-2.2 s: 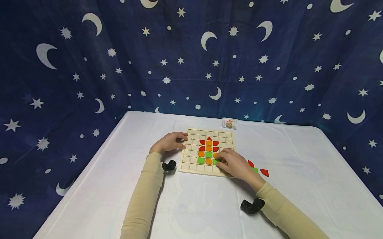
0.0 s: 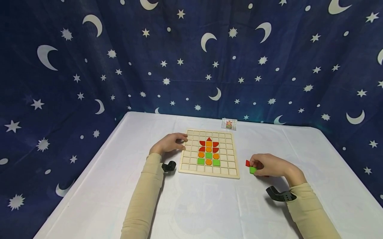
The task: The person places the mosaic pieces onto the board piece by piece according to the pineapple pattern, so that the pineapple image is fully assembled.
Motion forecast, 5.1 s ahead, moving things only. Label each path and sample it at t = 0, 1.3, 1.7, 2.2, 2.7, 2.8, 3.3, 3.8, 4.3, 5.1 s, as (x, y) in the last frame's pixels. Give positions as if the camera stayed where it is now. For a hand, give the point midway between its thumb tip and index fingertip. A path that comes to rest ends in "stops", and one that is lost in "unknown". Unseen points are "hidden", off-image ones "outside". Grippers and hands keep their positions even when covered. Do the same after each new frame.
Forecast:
green square mosaic tile: (253, 171) (210, 168) stops
right hand: (255, 173) (211, 170) (209, 171) (208, 171) (234, 158) (241, 156) (252, 162) (249, 166) (249, 167) (246, 167)

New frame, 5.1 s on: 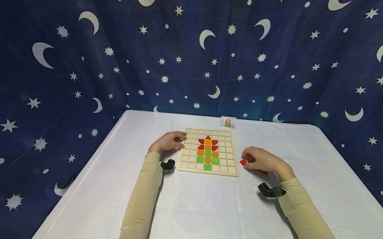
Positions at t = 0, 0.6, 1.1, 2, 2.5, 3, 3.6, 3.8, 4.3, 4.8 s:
red quarter-circle mosaic tile: (244, 162) (232, 166) (216, 167) (215, 167) (215, 167) (215, 167) (215, 167) (215, 167) hidden hidden
red quarter-circle mosaic tile: (264, 172) (264, 172) (264, 172) (264, 172) (264, 172) (262, 169) (250, 163) (247, 161) (212, 164) hidden
right hand: (245, 165) (234, 168) (218, 171) (217, 169) (243, 162) (264, 171) (252, 166) (248, 164) (214, 167) unknown

